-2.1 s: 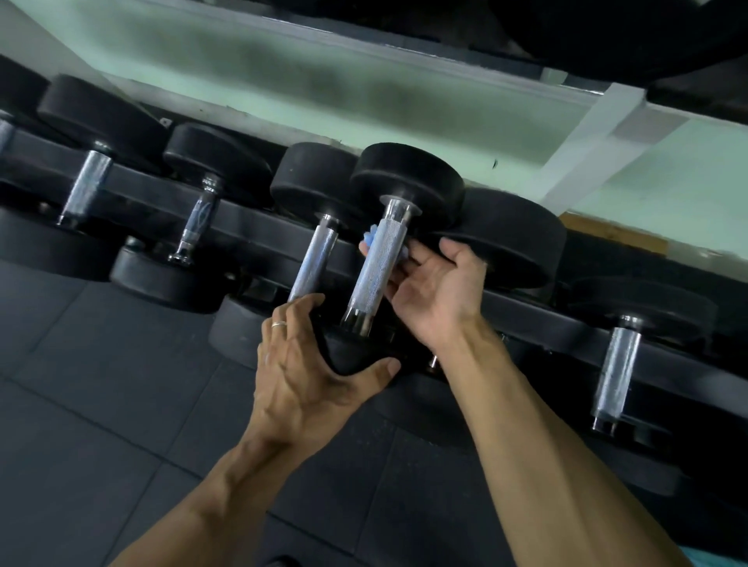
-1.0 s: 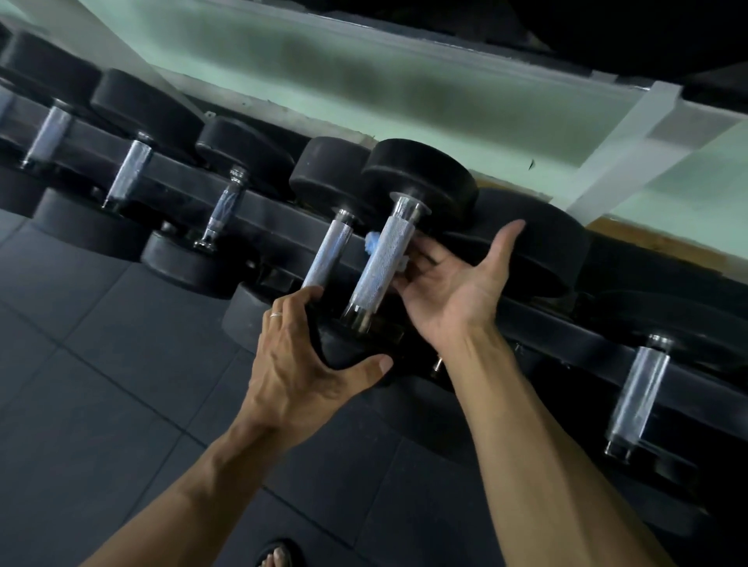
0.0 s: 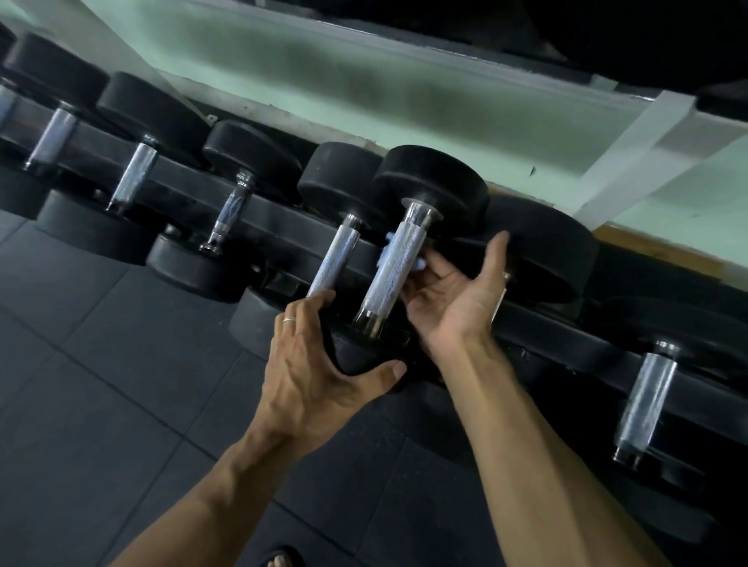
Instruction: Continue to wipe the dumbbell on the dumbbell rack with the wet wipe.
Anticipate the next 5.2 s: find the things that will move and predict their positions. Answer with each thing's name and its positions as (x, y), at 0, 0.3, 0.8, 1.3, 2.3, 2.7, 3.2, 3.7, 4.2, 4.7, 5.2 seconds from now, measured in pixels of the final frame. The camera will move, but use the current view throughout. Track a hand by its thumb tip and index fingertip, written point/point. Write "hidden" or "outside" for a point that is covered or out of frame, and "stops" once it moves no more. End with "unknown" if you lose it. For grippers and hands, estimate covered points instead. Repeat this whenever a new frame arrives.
crumpled blue wet wipe: (392, 251) (426, 268) (380, 283) (375, 282) (406, 217) (409, 222) (389, 248) (402, 224) (388, 249) (358, 304) (369, 280)
left hand: (403, 372)/(335, 288) (403, 374)/(334, 288) (368, 292)/(379, 259) (378, 283)/(380, 271) (401, 233)/(401, 218) (408, 243)/(410, 223) (387, 262)/(389, 247) (397, 242)/(401, 224) (386, 260)/(390, 245) (354, 313)/(355, 301) (370, 287)/(369, 271)
right hand: (502, 232)/(404, 243) (467, 240)/(428, 251) (394, 291)/(403, 272) (385, 285)/(383, 271) (379, 323)/(395, 310) (355, 303)/(389, 311) (328, 296)/(402, 317) (331, 300)/(396, 319) (329, 300)/(401, 321) (325, 298)/(410, 327) (344, 304)/(407, 326)

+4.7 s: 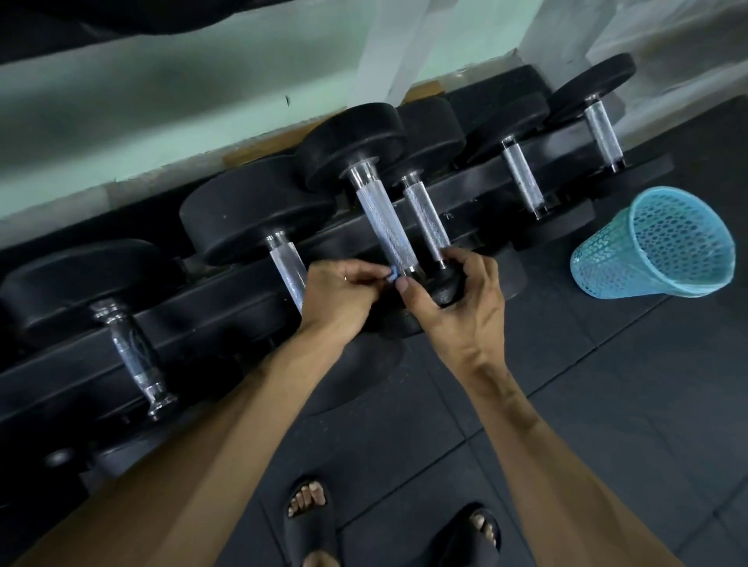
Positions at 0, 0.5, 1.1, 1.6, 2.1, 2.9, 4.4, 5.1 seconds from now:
crumpled blue wet wipe: (392, 275) (381, 251) (395, 258) (384, 244) (376, 232) (394, 229) (400, 218) (396, 197)
left hand: (390, 285)/(394, 272) (384, 256)/(379, 244) (394, 270)/(393, 254) (390, 252)/(378, 245) (384, 245)/(373, 227) (396, 231)/(389, 219) (398, 220)/(397, 210) (386, 192)/(393, 184)
right hand: (402, 282)/(440, 249) (397, 280)/(438, 251) (404, 279)/(436, 255) (406, 280)/(434, 256) (408, 277)/(434, 256) (409, 296)/(433, 250) (427, 307)/(443, 241) (444, 306)/(442, 241)

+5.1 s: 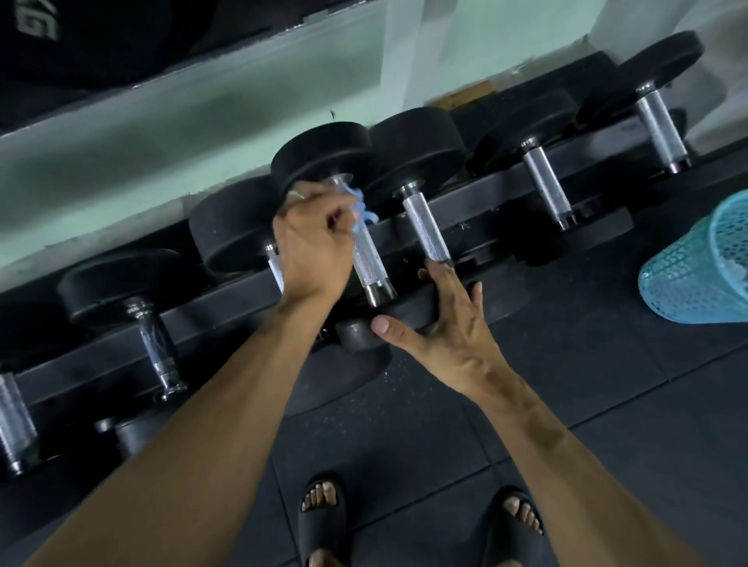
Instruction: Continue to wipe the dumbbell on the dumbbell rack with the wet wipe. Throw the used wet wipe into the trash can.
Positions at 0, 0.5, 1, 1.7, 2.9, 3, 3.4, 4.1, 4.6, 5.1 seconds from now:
crumpled blue wet wipe: (359, 212) (377, 233) (378, 238) (400, 282) outside outside outside hidden hidden hidden
left hand: (351, 207)/(359, 199) (367, 235)/(377, 231) (363, 230)/(377, 237) (385, 287)/(400, 289) outside outside outside unknown
right hand: (374, 324)/(422, 255) (377, 320)/(421, 254) (372, 318)/(429, 259) (370, 314)/(437, 271) outside outside outside unknown

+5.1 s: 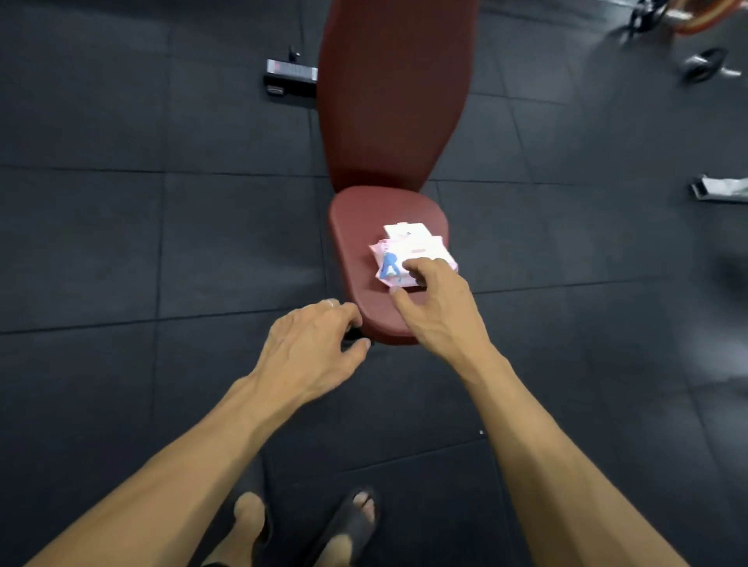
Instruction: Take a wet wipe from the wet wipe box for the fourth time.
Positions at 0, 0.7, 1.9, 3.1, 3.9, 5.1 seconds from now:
white wet wipe: hidden hidden (418, 245) (416, 250) (422, 251) (413, 230)
left hand: (369, 334)/(359, 319) (413, 280)/(398, 258) (413, 273)/(397, 244) (413, 275)/(396, 248) (413, 274)/(395, 247) (408, 206)/(402, 223)
right hand: (395, 289)/(402, 267) (420, 250)/(414, 254) (431, 234)/(427, 238) (419, 247)/(420, 246) (431, 252)/(437, 246) (414, 226)/(414, 227)

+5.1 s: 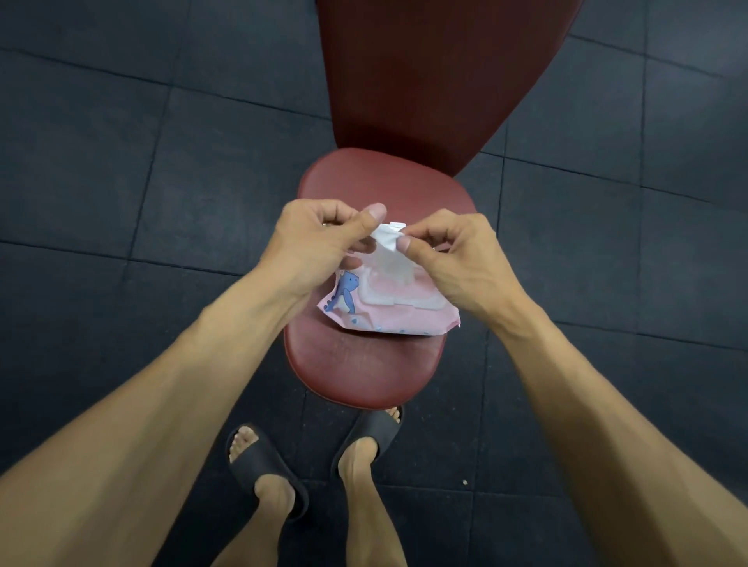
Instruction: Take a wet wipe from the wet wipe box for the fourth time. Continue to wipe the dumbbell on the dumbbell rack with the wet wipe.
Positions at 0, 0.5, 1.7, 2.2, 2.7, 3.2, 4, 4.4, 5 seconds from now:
white wet wipe: (390, 249) (373, 201) outside outside hidden outside outside outside outside
left hand: (387, 207)/(372, 233) (354, 179)/(338, 158) outside unknown
right hand: (399, 239)/(396, 244) (388, 196)/(393, 179) outside unknown

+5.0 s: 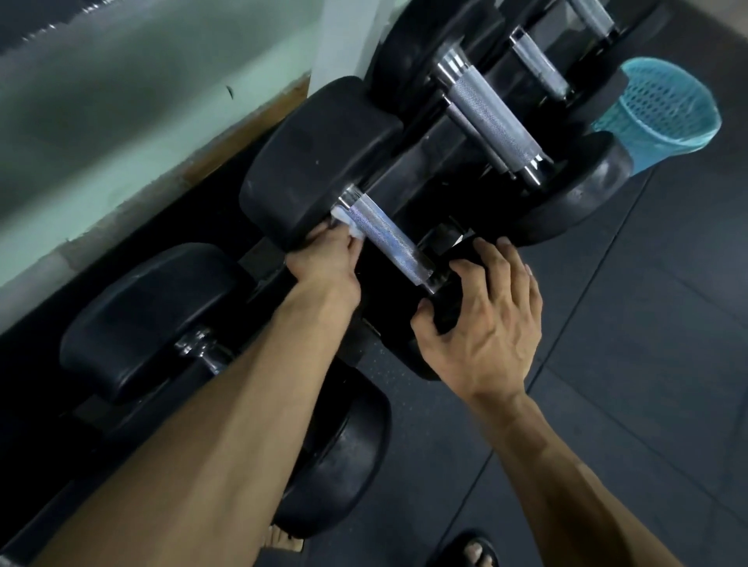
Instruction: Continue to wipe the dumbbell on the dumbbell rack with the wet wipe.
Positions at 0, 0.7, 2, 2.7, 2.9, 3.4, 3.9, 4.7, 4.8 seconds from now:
white wet wipe: (346, 221) (345, 220) (379, 254) (393, 257) (394, 256) (395, 257) (380, 235) (395, 229) (419, 254)
left hand: (351, 230)/(345, 218) (358, 230)/(349, 204) (384, 268)/(384, 247) (392, 260)/(387, 252) (396, 262)/(388, 256) (396, 255)/(387, 253) (374, 230)/(368, 221) (391, 238)/(396, 222) (421, 268)/(429, 255)
right hand: (426, 300)/(458, 268) (430, 299)/(457, 270) (428, 299)/(508, 251) (430, 300)/(506, 251) (431, 300)/(505, 251) (428, 302)/(506, 249) (429, 311)/(501, 249) stops

